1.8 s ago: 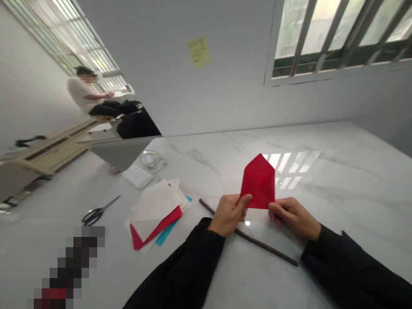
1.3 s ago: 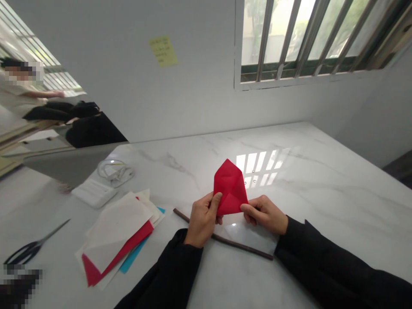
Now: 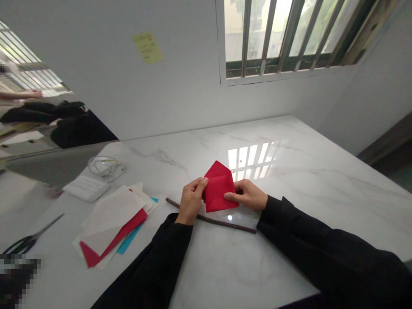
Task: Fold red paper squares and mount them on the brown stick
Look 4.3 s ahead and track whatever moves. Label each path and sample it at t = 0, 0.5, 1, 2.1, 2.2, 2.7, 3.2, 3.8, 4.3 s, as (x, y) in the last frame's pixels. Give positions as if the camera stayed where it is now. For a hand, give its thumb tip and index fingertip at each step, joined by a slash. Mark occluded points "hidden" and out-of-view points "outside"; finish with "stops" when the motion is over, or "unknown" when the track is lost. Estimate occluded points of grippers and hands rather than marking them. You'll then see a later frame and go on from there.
folded red paper square: (220, 188) (222, 184) (219, 183) (232, 199) (230, 186) (227, 180) (229, 176) stops
left hand: (209, 178)/(206, 190) (225, 193)/(224, 189) (211, 181)/(201, 172) (218, 186)/(217, 172) (216, 187)/(215, 168) (225, 192)/(219, 169) (224, 187)/(221, 187) (226, 189)/(223, 179) (223, 187)/(218, 183)
right hand: (223, 198)/(223, 200) (226, 188)/(223, 190) (230, 193)/(225, 190) (228, 185)/(225, 184) (233, 175)/(229, 174) (236, 176)/(229, 167) stops

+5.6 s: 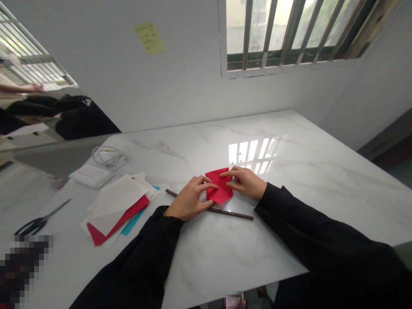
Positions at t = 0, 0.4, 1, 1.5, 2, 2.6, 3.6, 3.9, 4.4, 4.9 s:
left hand: (215, 200)/(220, 191) (215, 198)/(219, 187) (214, 190)/(214, 191) (213, 188)/(212, 190) (217, 185)/(219, 178) (221, 186)/(218, 180) (214, 172)/(211, 171) (218, 176)/(212, 173) (218, 177)/(215, 167) (220, 179)/(220, 169)
right hand: (228, 184)/(220, 178) (230, 181)/(219, 181) (227, 197)/(221, 187) (227, 188)/(228, 189) (229, 186)/(226, 182) (228, 188)/(224, 183) (226, 185)/(221, 183) (226, 185)/(221, 184) (221, 186)/(222, 175) (222, 181)/(221, 166)

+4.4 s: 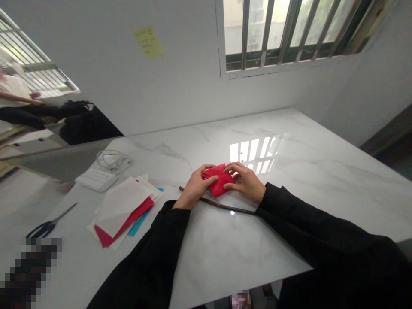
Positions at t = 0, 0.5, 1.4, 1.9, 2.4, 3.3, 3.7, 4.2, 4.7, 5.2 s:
folded red paper square: (219, 180) (222, 179) (225, 179) (222, 178) (205, 164) (212, 168) (213, 169) (213, 168) (214, 169) (211, 172)
small pin: hidden hidden hidden hidden (244, 156) (244, 156) (244, 156) (244, 156) (245, 163) (254, 170)
left hand: (220, 177)/(217, 168) (223, 179)/(221, 169) (225, 178)/(226, 176) (223, 175)/(222, 174) (207, 164)/(205, 164) (214, 167)/(211, 168) (215, 167)/(212, 167) (215, 167)/(212, 167) (216, 168)/(213, 167) (213, 171)/(210, 170)
right hand: (224, 186)/(224, 175) (224, 181)/(223, 166) (225, 178)/(225, 163) (232, 164)/(227, 158) (245, 162)/(243, 158) (242, 159)/(242, 160) (242, 152)/(241, 150) (244, 153)/(240, 153) (244, 155)/(243, 155) (248, 153)/(249, 154)

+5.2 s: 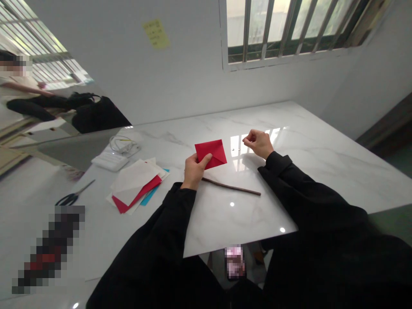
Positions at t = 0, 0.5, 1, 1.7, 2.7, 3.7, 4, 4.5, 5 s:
small pin: (243, 141) (233, 143) (228, 140) (218, 153) (220, 155) (221, 162) (222, 163) (219, 158) (217, 152)
left hand: (213, 153)/(210, 154) (214, 153)/(212, 154) (216, 154)/(213, 154) (219, 154)/(217, 155) (218, 153)/(217, 153) (218, 155)/(218, 157) stops
right hand: (246, 141)/(246, 142) (235, 144)/(238, 145) (234, 141)/(235, 141) (221, 160)/(223, 161) (220, 161)/(222, 161) (220, 167)/(221, 167) (220, 167)/(221, 166) (220, 165)/(221, 165) (221, 160)/(221, 161)

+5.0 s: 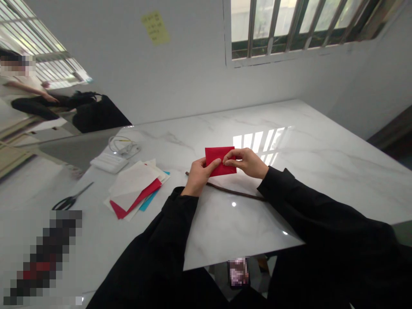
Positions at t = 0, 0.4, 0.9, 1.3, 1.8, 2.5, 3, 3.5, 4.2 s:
right hand: (224, 163)/(224, 164) (224, 162)/(224, 164) (224, 162)/(224, 163) (225, 162)/(225, 163) (225, 162)/(225, 164) (225, 163)/(226, 164) (226, 161)/(227, 163) (224, 160)/(227, 157) (222, 159)/(228, 147)

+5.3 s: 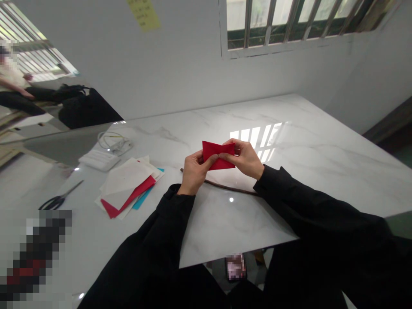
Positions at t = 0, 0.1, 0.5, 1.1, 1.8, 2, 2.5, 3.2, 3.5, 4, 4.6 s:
folded red paper square: (219, 155) (219, 156) (219, 158) (223, 149) (227, 144) (224, 147) (225, 149) (227, 157) (226, 160) (225, 169) (225, 172)
brown stick: (222, 187) (222, 187) (222, 187) (222, 187) (222, 186) (224, 182) (193, 210) (201, 213) (197, 214) (196, 215) (194, 219)
left hand: (219, 155)/(218, 151) (220, 154)/(218, 151) (220, 155)/(218, 152) (198, 147)/(202, 147) (183, 171)/(183, 169) (190, 167)/(190, 166) (190, 148)/(188, 147) (209, 161)/(213, 152) (212, 166)/(215, 156) (214, 167)/(217, 156) (217, 170)/(221, 162)
right hand: (218, 155)/(221, 152) (218, 155)/(221, 152) (218, 156)/(222, 153) (223, 148)/(222, 146) (228, 144)/(229, 144) (225, 146)/(225, 147) (225, 149)/(223, 150) (229, 157)/(219, 157) (230, 160)/(221, 162) (228, 166)/(228, 165) (224, 172)/(226, 168)

